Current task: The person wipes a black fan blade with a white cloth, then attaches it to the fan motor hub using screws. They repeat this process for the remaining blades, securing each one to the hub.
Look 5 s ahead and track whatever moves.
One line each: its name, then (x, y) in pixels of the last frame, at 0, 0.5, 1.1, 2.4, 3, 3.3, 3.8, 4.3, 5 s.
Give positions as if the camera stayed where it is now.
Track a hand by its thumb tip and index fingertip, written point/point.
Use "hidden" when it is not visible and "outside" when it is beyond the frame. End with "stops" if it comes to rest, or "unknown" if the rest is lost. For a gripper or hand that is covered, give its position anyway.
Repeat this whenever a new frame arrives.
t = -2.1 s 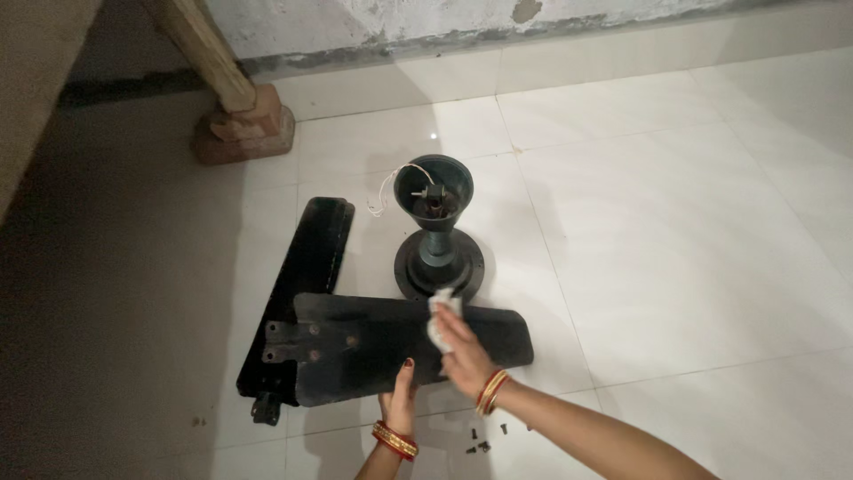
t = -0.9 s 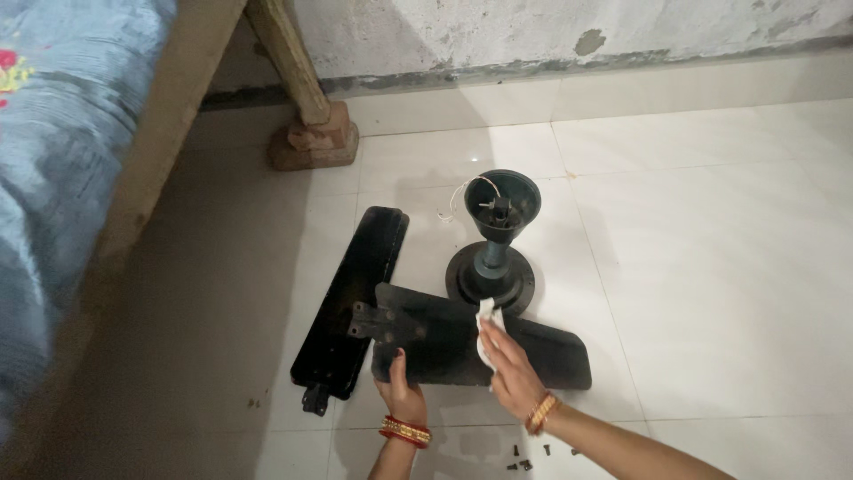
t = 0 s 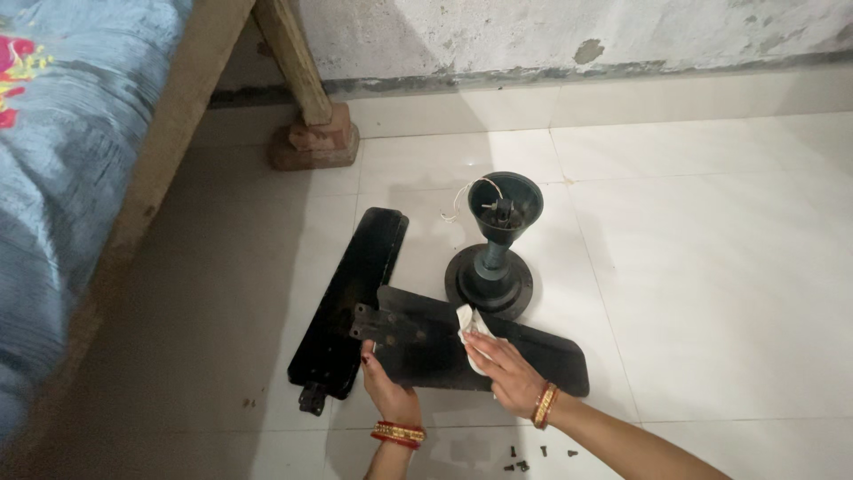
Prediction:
black fan blade: (469, 347) (473, 351) (477, 354) (496, 353) (496, 352) (493, 351) (489, 346) (492, 351) (490, 355)
white cloth: (473, 333) (405, 301) (381, 319) (430, 321) (413, 312) (428, 313) (442, 320) (433, 295) (464, 353)
left hand: (362, 356)/(374, 334) (368, 357)/(381, 337) (366, 358)/(380, 336) (385, 353)/(400, 333) (386, 349)/(402, 325) (379, 351)/(398, 326) (377, 347)/(393, 328) (383, 345)/(400, 325) (374, 352)/(397, 323)
right hand: (499, 375)/(466, 341) (440, 335)/(409, 308) (411, 341)/(390, 319) (449, 342)/(428, 330) (437, 326)/(408, 318) (427, 339)/(408, 331) (458, 349)/(435, 340) (457, 308)/(425, 291) (475, 384)/(450, 364)

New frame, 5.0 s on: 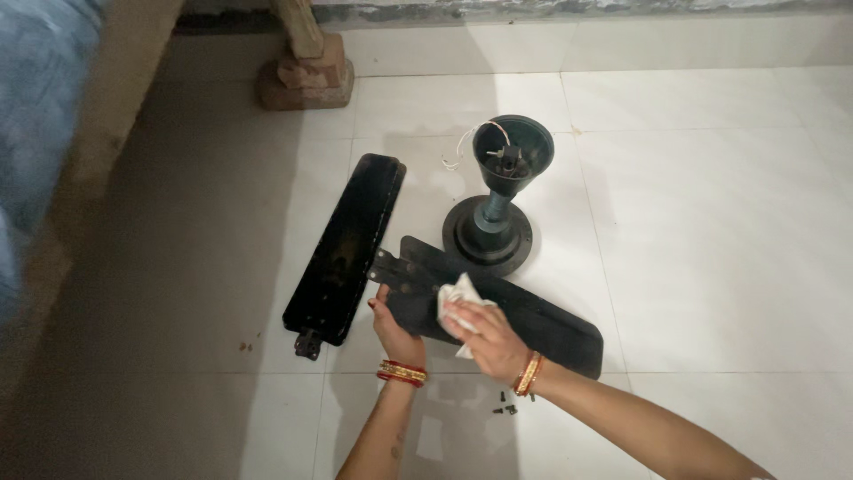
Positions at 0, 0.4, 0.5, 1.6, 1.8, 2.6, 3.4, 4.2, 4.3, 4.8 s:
black fan blade: (485, 309) (482, 308) (482, 308) (483, 308) (483, 304) (481, 310) (466, 317) (476, 319) (477, 320) (477, 310)
white cloth: (460, 307) (408, 290) (411, 294) (416, 244) (457, 264) (478, 314) (489, 303) (485, 320) (514, 326) (549, 315)
left hand: (367, 302)/(391, 274) (360, 307)/(402, 280) (357, 305)/(404, 281) (362, 301)/(387, 275) (360, 302)/(387, 276) (356, 305)/(381, 281) (362, 313)/(377, 294) (370, 313)/(385, 292) (371, 316)/(381, 298) (414, 306)/(411, 300)
right hand: (469, 337)/(446, 317) (410, 338)/(387, 311) (411, 345)/(385, 321) (435, 272)/(402, 248) (468, 291)/(441, 256) (486, 343)/(463, 318) (498, 326)/(480, 294) (492, 366)/(477, 316) (534, 360)/(505, 316) (555, 340)/(536, 316)

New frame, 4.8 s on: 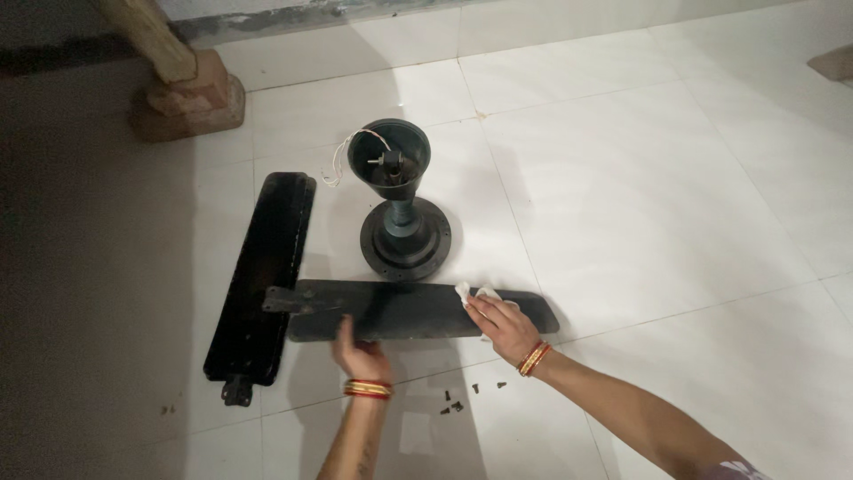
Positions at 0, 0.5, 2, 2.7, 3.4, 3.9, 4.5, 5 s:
black fan blade: (411, 311) (375, 342) (339, 342) (337, 333) (342, 330) (331, 337) (322, 345) (324, 345)
white cloth: (480, 301) (450, 302) (460, 269) (485, 302) (445, 287) (462, 300) (471, 299) (463, 303)
left hand: (346, 320)/(345, 313) (444, 326)/(454, 329) (427, 321)/(434, 330) (421, 317)/(426, 326) (428, 327)/(437, 324) (414, 327)/(425, 329) (409, 325)/(417, 330) (413, 321)/(420, 317)
right hand: (490, 324)/(468, 305) (448, 333)/(436, 314) (472, 299)/(453, 269) (490, 331)/(487, 295) (453, 318)/(431, 297) (468, 335)/(455, 301) (481, 329)/(468, 292) (478, 346)/(457, 308)

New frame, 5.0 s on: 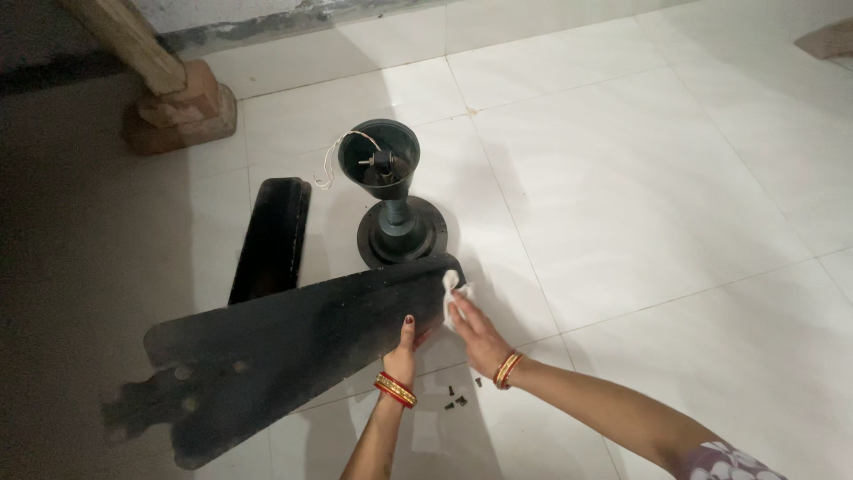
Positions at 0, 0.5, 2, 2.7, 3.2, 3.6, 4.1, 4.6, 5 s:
black fan blade: (320, 347) (323, 343) (538, 254) (560, 230) (544, 212) stops
white cloth: (454, 297) (469, 300) stops
small dark screw: (502, 374) (502, 374) (502, 374) (502, 374) (502, 374) (502, 374) (502, 374) (493, 342) (482, 288)
left hand: (407, 318)/(415, 314) (411, 314)/(417, 314) (489, 283)/(482, 281) (476, 252)/(471, 247) (464, 253)/(461, 242) (464, 261)/(460, 254) (482, 369)/(478, 358) (460, 380)/(460, 360) (437, 302)/(436, 306)
right hand: (474, 339)/(450, 303) (470, 318)/(469, 289) (531, 275)/(530, 273) (543, 250)/(546, 246) (529, 234)/(533, 229) (508, 263)/(506, 259) (511, 370)/(502, 357) (502, 365)/(501, 362) (492, 301)/(487, 299)

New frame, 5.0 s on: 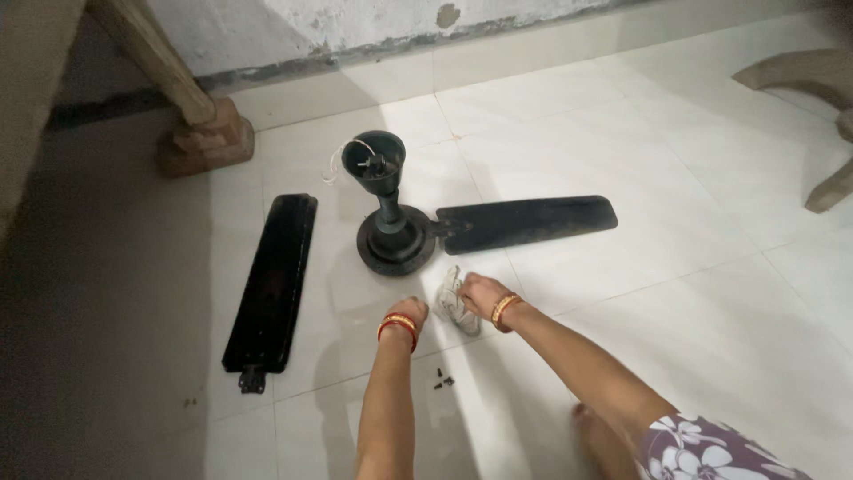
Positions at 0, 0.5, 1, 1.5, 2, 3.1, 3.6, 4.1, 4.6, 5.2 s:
black fan blade: (522, 221) (522, 221) (522, 221) (518, 217) (520, 215) (513, 209) (513, 209) (509, 207) (503, 194) (503, 194)
small dark screw: (460, 292) (462, 253) (467, 233) (440, 216) (431, 214) hidden hidden hidden hidden hidden
small dark screw: hidden hidden hidden hidden hidden hidden hidden hidden (433, 241) (425, 224)
left hand: (418, 304)/(417, 309) (419, 287)/(424, 286) (445, 269)/(443, 274) (453, 252)/(458, 265) (457, 250)/(462, 251) (458, 253)/(461, 250) (456, 250)/(461, 249) (456, 250)/(459, 252) (433, 247)/(438, 241) (445, 252)/(441, 252)
right hand: (465, 298)/(461, 297) (468, 257)/(464, 253) (474, 232)/(468, 229) (447, 217)/(441, 213) (438, 214)/(431, 212) (428, 219)/(421, 216) (425, 217)/(420, 218) (418, 207)/(428, 210) (442, 243)/(435, 240) (432, 227)/(427, 224)

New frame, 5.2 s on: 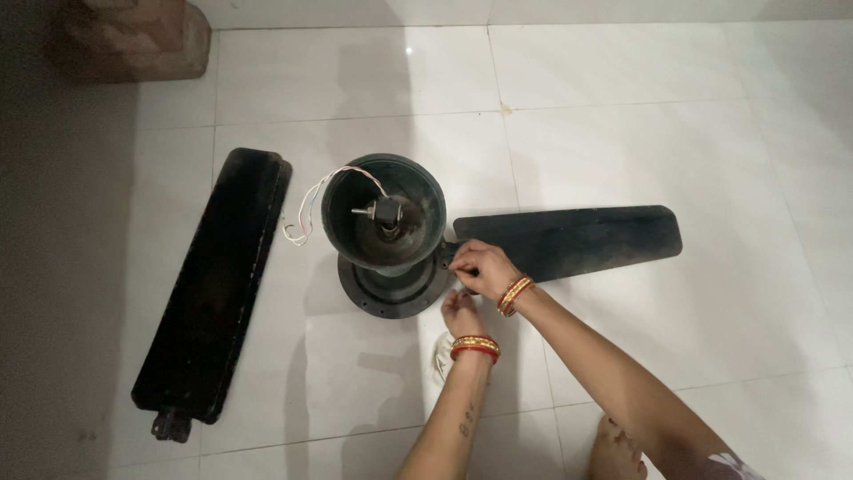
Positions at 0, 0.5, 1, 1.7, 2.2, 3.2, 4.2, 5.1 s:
left hand: (463, 291)/(458, 285) (479, 291)/(483, 286) (475, 292)/(479, 284) (452, 299)/(452, 274) (458, 315)/(442, 266) (441, 331)/(444, 274) (440, 301)/(445, 272) (436, 298)/(441, 268)

